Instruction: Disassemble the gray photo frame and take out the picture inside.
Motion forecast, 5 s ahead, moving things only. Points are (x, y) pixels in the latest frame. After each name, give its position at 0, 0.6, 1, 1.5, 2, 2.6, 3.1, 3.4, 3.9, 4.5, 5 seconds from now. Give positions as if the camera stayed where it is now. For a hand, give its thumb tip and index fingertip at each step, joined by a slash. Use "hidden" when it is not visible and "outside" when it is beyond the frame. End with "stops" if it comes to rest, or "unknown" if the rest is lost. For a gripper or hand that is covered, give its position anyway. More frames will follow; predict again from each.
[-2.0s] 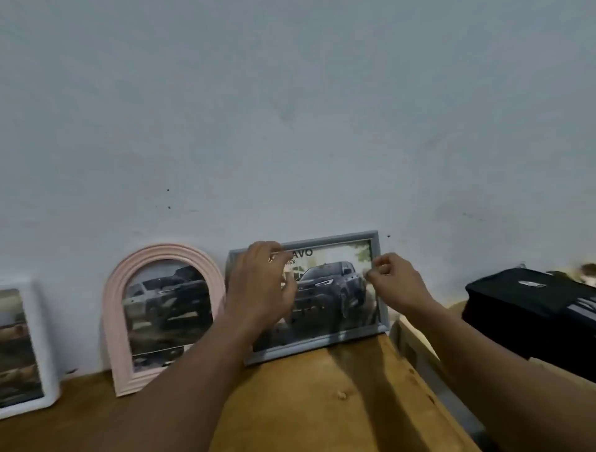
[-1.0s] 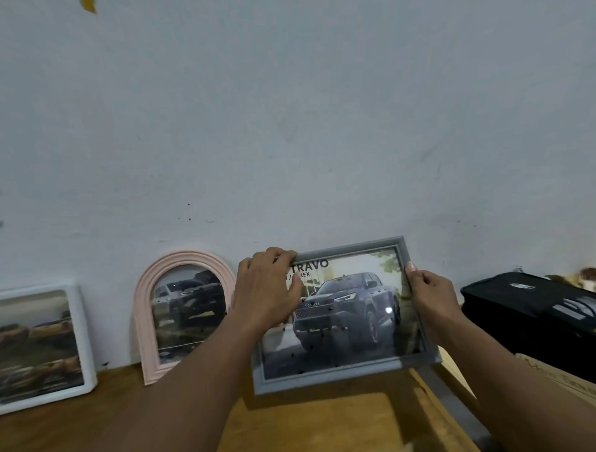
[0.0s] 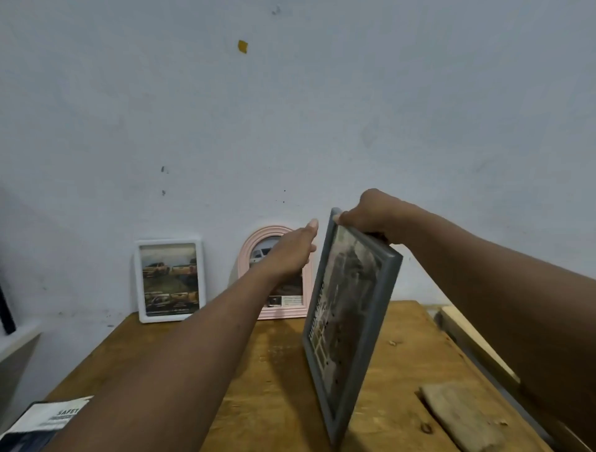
gray photo frame: (345, 317) (282, 341) (286, 383) (304, 394) (312, 394) (313, 391) (321, 388) (318, 389) (308, 389) (295, 359) (298, 363)
brown backing board: hidden (287, 322) (288, 367) (305, 387) (311, 389) (309, 390) (312, 383) (307, 385) (308, 375) (303, 371) (313, 358)
gray Double Cab truck picture: (341, 315) (253, 356) (200, 381) (220, 432) (295, 358) stops
left hand: (316, 218)/(317, 231) (253, 230)/(258, 238) (207, 322)/(217, 309) (235, 357)/(236, 362) (210, 391)/(219, 370) (210, 394)/(219, 364) (225, 410)/(230, 366) (228, 417)/(228, 371) (219, 386)/(227, 364) (217, 376)/(224, 363) (217, 354)/(220, 348)
right hand: (336, 214)/(358, 224) (296, 267)/(304, 285) (336, 348)/(344, 352) (342, 353)/(352, 343) (224, 424)/(255, 387) (225, 406)/(234, 397) (227, 399)/(224, 374) (217, 415)/(215, 381) (230, 385)/(247, 367) outside/(274, 381) (311, 381)/(309, 363)

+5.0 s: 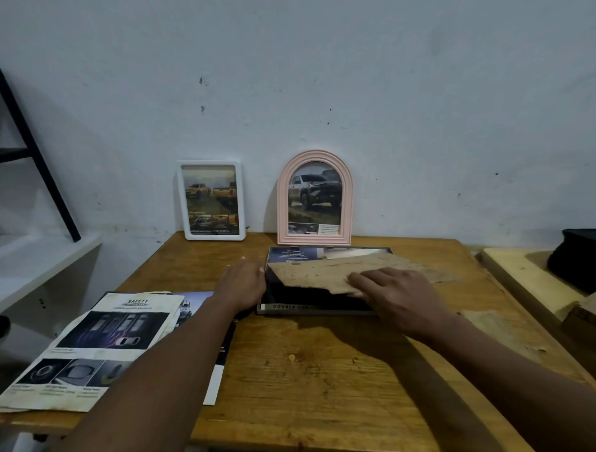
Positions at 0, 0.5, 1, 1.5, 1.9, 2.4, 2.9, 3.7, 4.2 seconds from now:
gray photo frame: (333, 284) (336, 280) (336, 280) (336, 280) (336, 280) (336, 280) (330, 278) (311, 279) (317, 278)
brown backing board: (354, 276) (336, 291) (340, 347) (351, 374) stops
gray Double Cab truck picture: (324, 255) (324, 255) (324, 255) (324, 255) (324, 255) (324, 255) (328, 277) (308, 274) (313, 268)
left hand: (260, 267)/(262, 263) (269, 272)/(264, 252) (263, 343)/(257, 313) (300, 370)/(269, 341) (306, 350)/(287, 330) (256, 301)/(248, 285) (282, 289)/(271, 283) (265, 285)/(253, 281) (266, 284)/(252, 278)
right hand: (355, 292)/(351, 279) (327, 341)/(327, 304) (381, 391)/(387, 339) (380, 406)/(394, 358) (374, 367)/(385, 342) (320, 291)/(329, 280) (362, 289)/(378, 287) (356, 274)/(362, 255) (362, 254)/(363, 238)

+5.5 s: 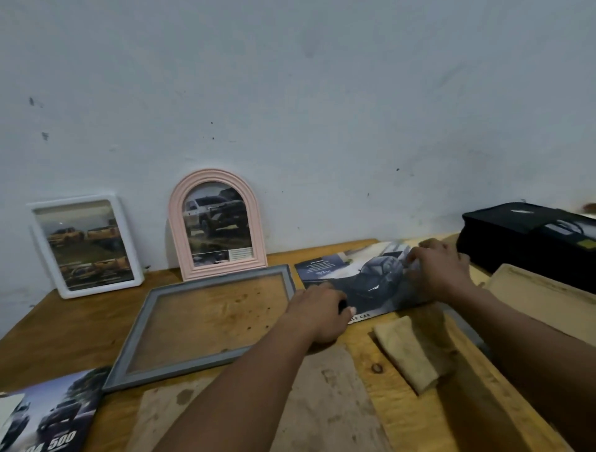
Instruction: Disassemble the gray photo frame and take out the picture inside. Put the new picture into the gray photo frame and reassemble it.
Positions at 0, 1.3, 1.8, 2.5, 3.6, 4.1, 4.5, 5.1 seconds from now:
purple truck picture: (47, 415) (47, 415) outside (8, 425) (214, 324) (210, 319) stops
left hand: (354, 307)/(343, 300) (43, 379)/(36, 367) outside (3, 433)/(16, 392) (167, 328)/(164, 329) (170, 327)/(167, 318) (168, 331)/(165, 323) (193, 312)/(183, 289)
right hand: (405, 270)/(406, 260) (76, 390)/(89, 353) (37, 439)/(65, 374) (51, 364)/(33, 313) (265, 289)/(261, 280) (239, 309)/(250, 293) (248, 301)/(265, 290) (239, 297)/(254, 281)

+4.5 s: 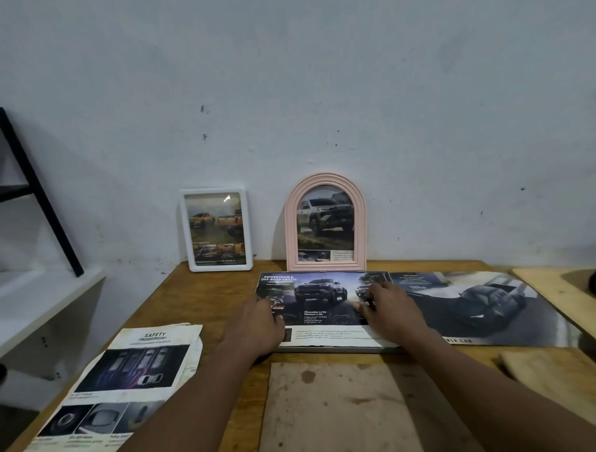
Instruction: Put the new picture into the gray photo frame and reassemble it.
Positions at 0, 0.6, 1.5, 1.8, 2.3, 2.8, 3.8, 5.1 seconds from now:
brown backing board: (359, 408) (359, 408) (359, 408) (359, 408) (382, 433) (341, 349) (327, 313) (325, 311)
purple truck picture: (324, 310) (325, 307) (332, 327) (332, 327) (332, 327) (332, 327) hidden hidden
left hand: (282, 315)/(277, 308) (302, 302)/(291, 280) (297, 337)/(280, 310) (307, 399)/(285, 355) (341, 441)/(313, 388) (311, 348)/(298, 335) (291, 300)/(281, 291) (292, 301)/(272, 283)
right hand: (353, 301)/(368, 294) (347, 296)/(357, 283) (402, 334)/(418, 309) (445, 399)/(463, 369) (457, 419)/(473, 400) (405, 322)/(406, 335) (367, 292)/(371, 298) (365, 299)/(378, 296)

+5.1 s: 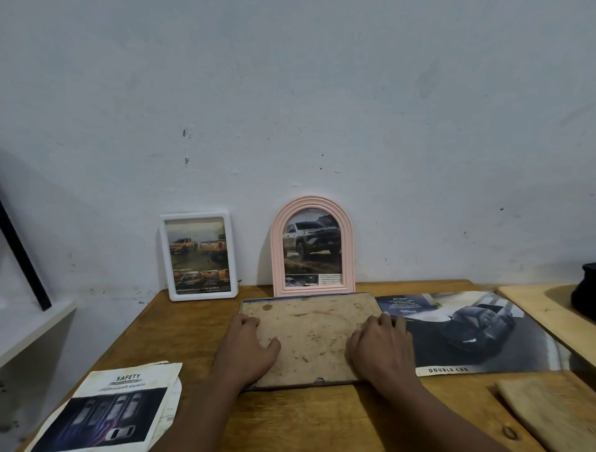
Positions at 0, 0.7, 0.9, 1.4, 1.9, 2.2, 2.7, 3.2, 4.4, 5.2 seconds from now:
left hand: (279, 331)/(257, 311) (267, 327)/(262, 315) (263, 325)/(259, 315) (278, 333)/(268, 315) (292, 346)/(275, 319) (293, 345)/(275, 321) (288, 338)/(265, 313) (289, 327)/(269, 304) (285, 319)/(268, 298) (280, 348)/(254, 326)
right hand: (354, 326)/(368, 322) (347, 323)/(361, 324) (313, 365)/(330, 325) (315, 381)/(326, 326) (316, 357)/(338, 331) (324, 343)/(353, 328) (329, 347)/(354, 328) (330, 310)/(345, 296) (341, 308)/(353, 291) (359, 330)/(379, 319)

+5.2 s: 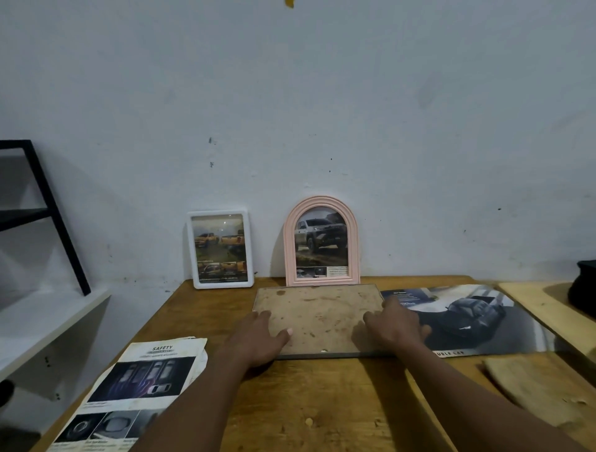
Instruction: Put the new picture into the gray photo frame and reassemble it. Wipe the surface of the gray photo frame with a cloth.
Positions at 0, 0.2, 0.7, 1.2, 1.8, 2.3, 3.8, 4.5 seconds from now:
gray photo frame: (321, 322) (323, 320) (346, 292) (418, 299) (337, 325) (322, 352) (333, 369) (336, 366)
brown backing board: (321, 320) (323, 317) (346, 285) (408, 293) hidden hidden hidden hidden
purple truck picture: hidden hidden hidden hidden (341, 326) (324, 356) (330, 370) (330, 370)
folded beige cloth: (533, 387) (533, 387) (533, 387) (533, 387) (533, 387) (533, 387) (505, 357) (279, 334)
left hand: (291, 327)/(269, 310) (294, 324)/(266, 309) (311, 300)/(299, 308) (388, 289)/(387, 309) (311, 219)/(294, 238) (289, 310)/(263, 292) (467, 365)/(443, 331) (252, 338)/(246, 305)
right hand: (362, 314)/(381, 306) (370, 304)/(384, 300) (413, 251)/(410, 249) (420, 176)/(431, 170) (350, 229)/(356, 234) (379, 334)/(391, 319) (516, 365)/(504, 362) (282, 343)/(273, 330)

